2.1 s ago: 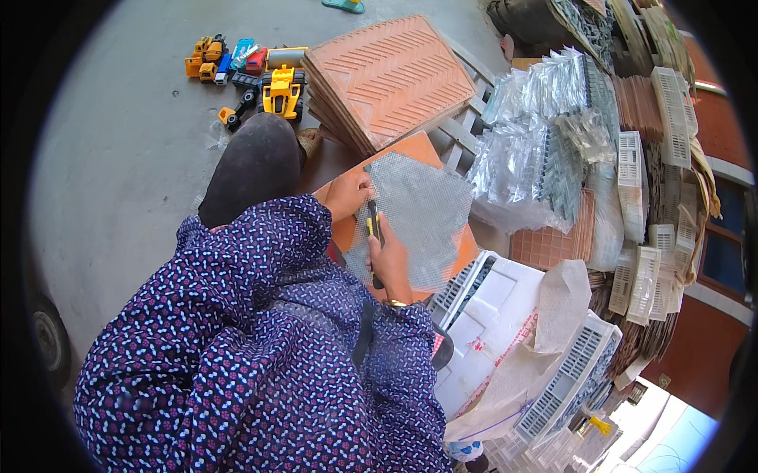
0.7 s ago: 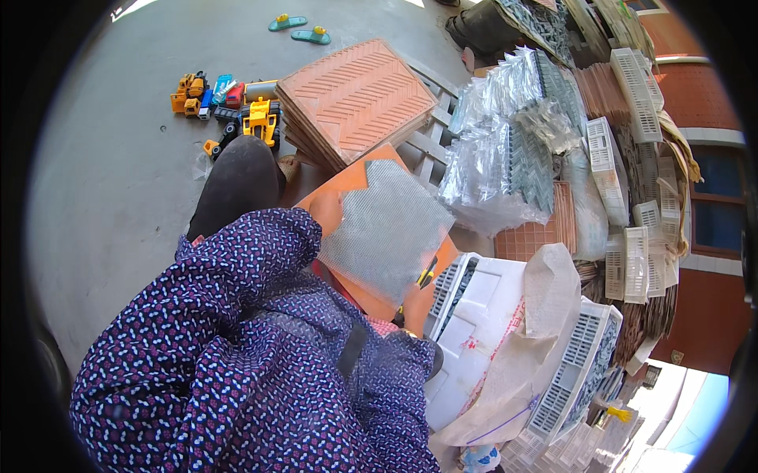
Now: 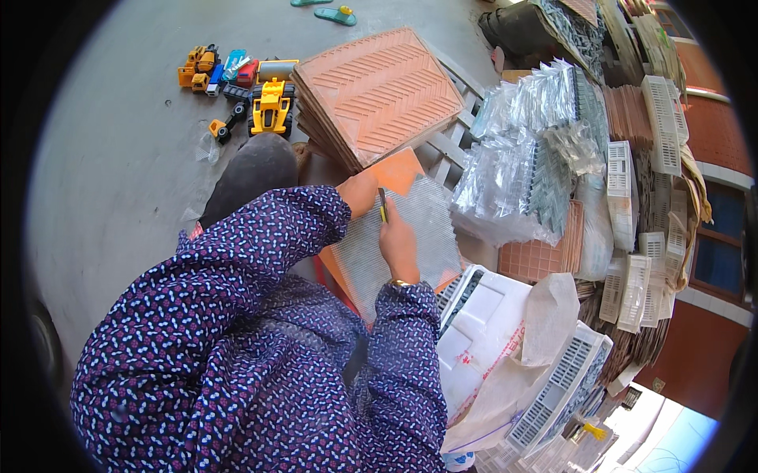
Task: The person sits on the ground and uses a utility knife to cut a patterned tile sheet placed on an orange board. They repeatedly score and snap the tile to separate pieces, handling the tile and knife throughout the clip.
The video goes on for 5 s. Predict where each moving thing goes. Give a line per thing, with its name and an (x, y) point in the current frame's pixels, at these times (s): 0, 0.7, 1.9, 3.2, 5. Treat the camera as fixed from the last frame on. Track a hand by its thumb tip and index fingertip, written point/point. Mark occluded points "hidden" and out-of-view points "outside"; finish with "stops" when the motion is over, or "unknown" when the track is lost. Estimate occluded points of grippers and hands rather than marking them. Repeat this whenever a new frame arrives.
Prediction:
yellow and black utility knife: (385, 215) (376, 229) (378, 235) (355, 248) (344, 226)
left hand: (371, 193)/(369, 195) (372, 195)/(371, 197) (370, 204)/(370, 200) (364, 204)/(365, 201) (333, 208)/(331, 206)
right hand: (386, 223)/(391, 197) (378, 237)/(384, 213) (380, 245)/(383, 220) (354, 248)/(367, 224) (339, 236)/(352, 210)

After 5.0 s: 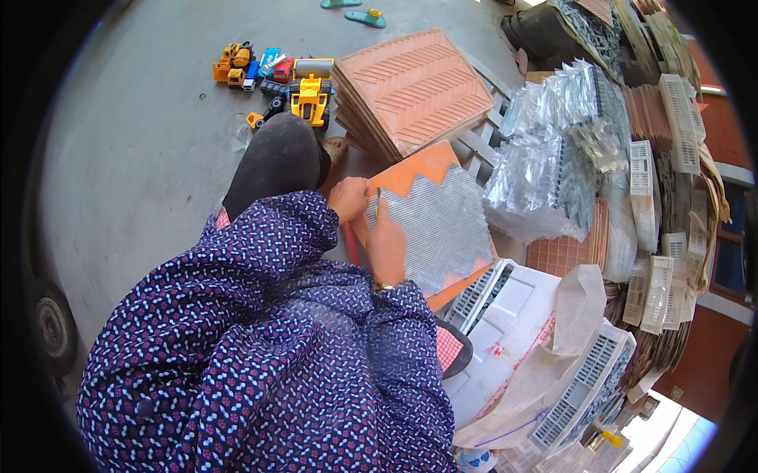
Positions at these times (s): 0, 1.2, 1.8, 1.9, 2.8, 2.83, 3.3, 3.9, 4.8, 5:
yellow and black utility knife: (378, 213) (373, 232) (470, 216) (479, 222) (429, 202) (429, 199) (423, 194) (422, 198) (409, 207) (410, 200)
gray mesh-backed mosaic tile sheet: (426, 231) (431, 234) (418, 229) (420, 229) (415, 236) (415, 236) (408, 239) (409, 237) (414, 240) (416, 237)
left hand: (366, 197)/(363, 195) (371, 191)/(368, 193) (367, 211)/(367, 203) (365, 210)/(364, 204) (417, 166)/(414, 165) stops
right hand: (372, 223)/(387, 197) (373, 244)/(384, 219) (461, 223)/(475, 215) (472, 227)/(487, 217) (426, 207)/(445, 185) (426, 203)/(444, 181) (422, 201)/(431, 174) (419, 200)/(422, 205) (409, 212)/(416, 214) (408, 208)/(413, 212)

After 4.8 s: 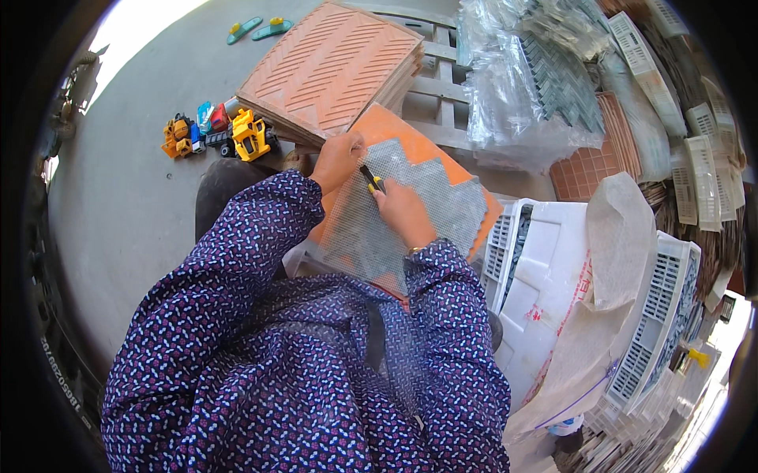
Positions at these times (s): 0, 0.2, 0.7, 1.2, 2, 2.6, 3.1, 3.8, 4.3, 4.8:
yellow and black utility knife: (377, 187) (375, 180) (371, 198) (372, 190) (370, 191) (363, 215) (361, 219) (360, 216) (363, 221) (355, 231)
gray mesh-backed mosaic tile sheet: (396, 218) (395, 215) (399, 214) (405, 208) (406, 212) stops
bunch of white mesh trimmings: hidden hidden hidden hidden hidden (347, 173) (347, 169) (337, 170) (342, 202) (340, 202)
left hand: (360, 150)/(361, 147) (361, 150)/(363, 147) (360, 149)/(357, 144) (356, 179)/(356, 168) (354, 171)/(351, 168) (346, 168)/(343, 164) (346, 165)/(344, 161) (340, 164)/(337, 167) (340, 202)/(339, 197) (335, 199)/(337, 194)
right hand: (377, 192)/(388, 191) (375, 188)/(385, 190) (370, 205)/(381, 203) (371, 196)/(380, 197) (369, 199)/(380, 198) (364, 222)/(374, 220) (359, 226)/(369, 224) (358, 223)/(369, 222) (361, 228)/(371, 230) (354, 236)/(366, 234)

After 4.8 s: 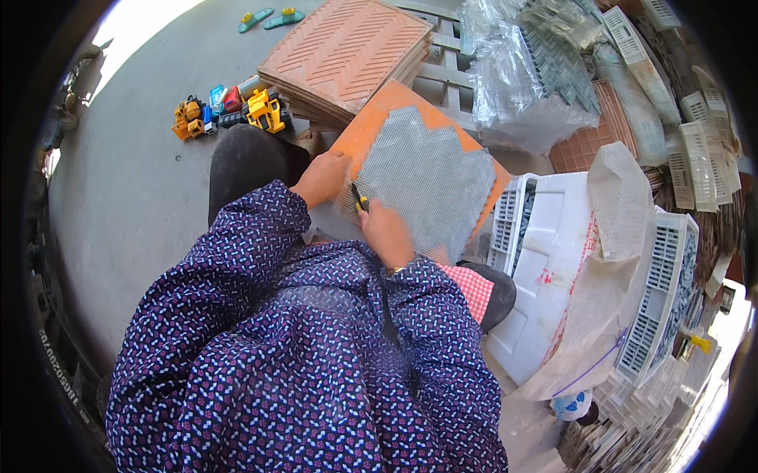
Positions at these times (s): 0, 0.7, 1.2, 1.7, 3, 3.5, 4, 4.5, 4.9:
yellow and black utility knife: (362, 206) (368, 208) (359, 213) (431, 190) (372, 168) (369, 175) (356, 173) (379, 168) (379, 134)
gray mesh-backed mosaic tile sheet: (420, 186) (421, 182) (421, 183) (417, 179) (433, 173) (436, 179) (432, 178) (431, 174) (436, 174)
bunch of white mesh trimmings: (347, 176) (345, 176) (344, 186) (343, 195) hidden hidden hidden hidden hidden
left hand: (342, 173)/(343, 168) (344, 177)/(341, 172) (343, 180)/(340, 182) (338, 200)/(341, 193) (358, 143)/(356, 137) (358, 142)/(357, 137) (353, 137)/(350, 136) (345, 141)/(342, 137) (351, 148)/(350, 145)
right hand: (362, 211)/(374, 210) (365, 217)/(377, 217) (358, 220)/(369, 218) (421, 188)/(431, 193) (368, 166)/(376, 169) (362, 169)/(369, 174) (351, 167)/(357, 171) (369, 162)/(377, 165) (374, 144)/(387, 130)

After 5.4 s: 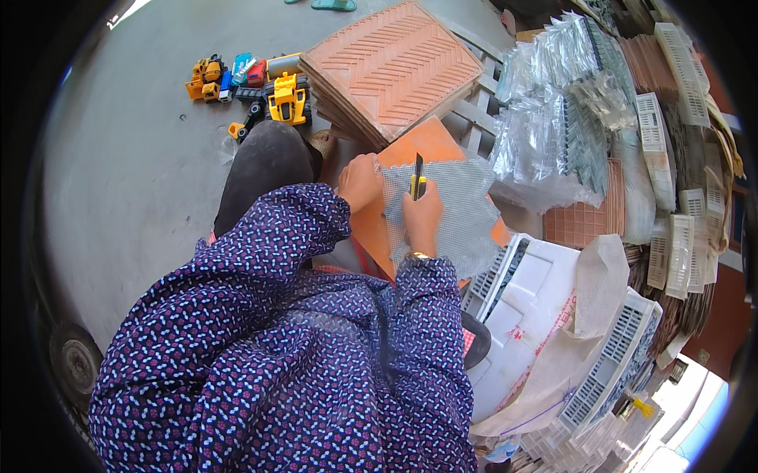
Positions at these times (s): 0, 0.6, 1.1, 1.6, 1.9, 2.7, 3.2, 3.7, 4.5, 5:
yellow and black utility knife: (418, 188) (445, 227) (472, 268) (427, 194) (423, 174) (427, 182) (427, 180) (431, 199) (440, 215) (424, 215)
gray mesh-backed mosaic tile sheet: (443, 219) (437, 222) (429, 232) (420, 229) (423, 230) stops
bunch of white mesh trimmings: hidden (375, 167) (393, 159) (411, 152) (412, 156) (412, 161) (414, 162) stops
left hand: (377, 170)/(377, 167) (375, 172)/(370, 171) (400, 155)/(396, 149) (411, 153)/(404, 149) (411, 157)/(407, 155) (413, 160)/(406, 159) (411, 167)/(403, 164) unknown
right hand: (406, 192)/(418, 186) (431, 220)/(440, 215) (469, 266)/(480, 264) (423, 202)/(435, 185) (423, 183)/(431, 165) (428, 191)/(434, 170) (433, 190)/(434, 173) (432, 208)/(437, 188) (437, 216)/(444, 197) (423, 213)/(431, 197)

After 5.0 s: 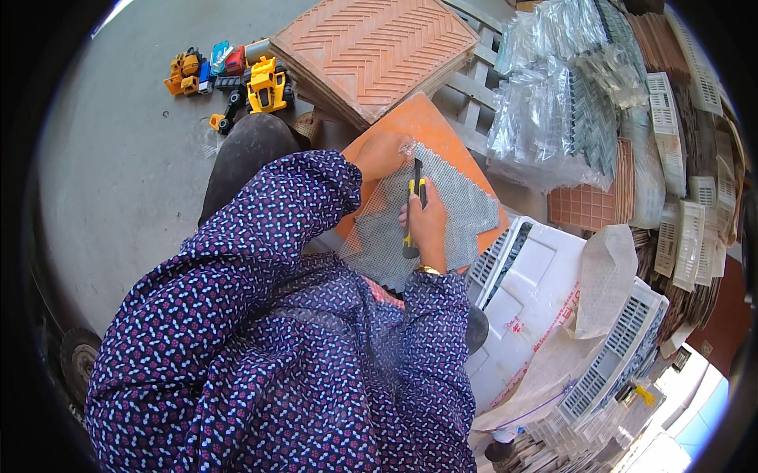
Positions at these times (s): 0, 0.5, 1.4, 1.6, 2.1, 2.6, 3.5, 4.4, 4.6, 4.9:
yellow and black utility knife: (416, 199) (409, 196) (370, 210) (372, 211) (406, 240) (406, 196) (394, 192) (404, 217) stops
bunch of white mesh trimmings: (406, 148) (408, 147) (408, 139) (396, 111) (272, 128) (190, 154) stops
left hand: (409, 157)/(410, 149) (411, 155)/(411, 147) (408, 150)/(403, 148) (399, 116)/(399, 110) (203, 106)/(192, 113) (340, 143)/(338, 129) (380, 190)/(374, 190) stops
right hand: (414, 197)/(424, 178) (406, 193)/(415, 179) (369, 203)/(374, 193) (368, 211)/(374, 197) (408, 233)/(414, 219) (403, 206)/(411, 189) (396, 202)/(400, 188) (404, 227)/(409, 209) stops

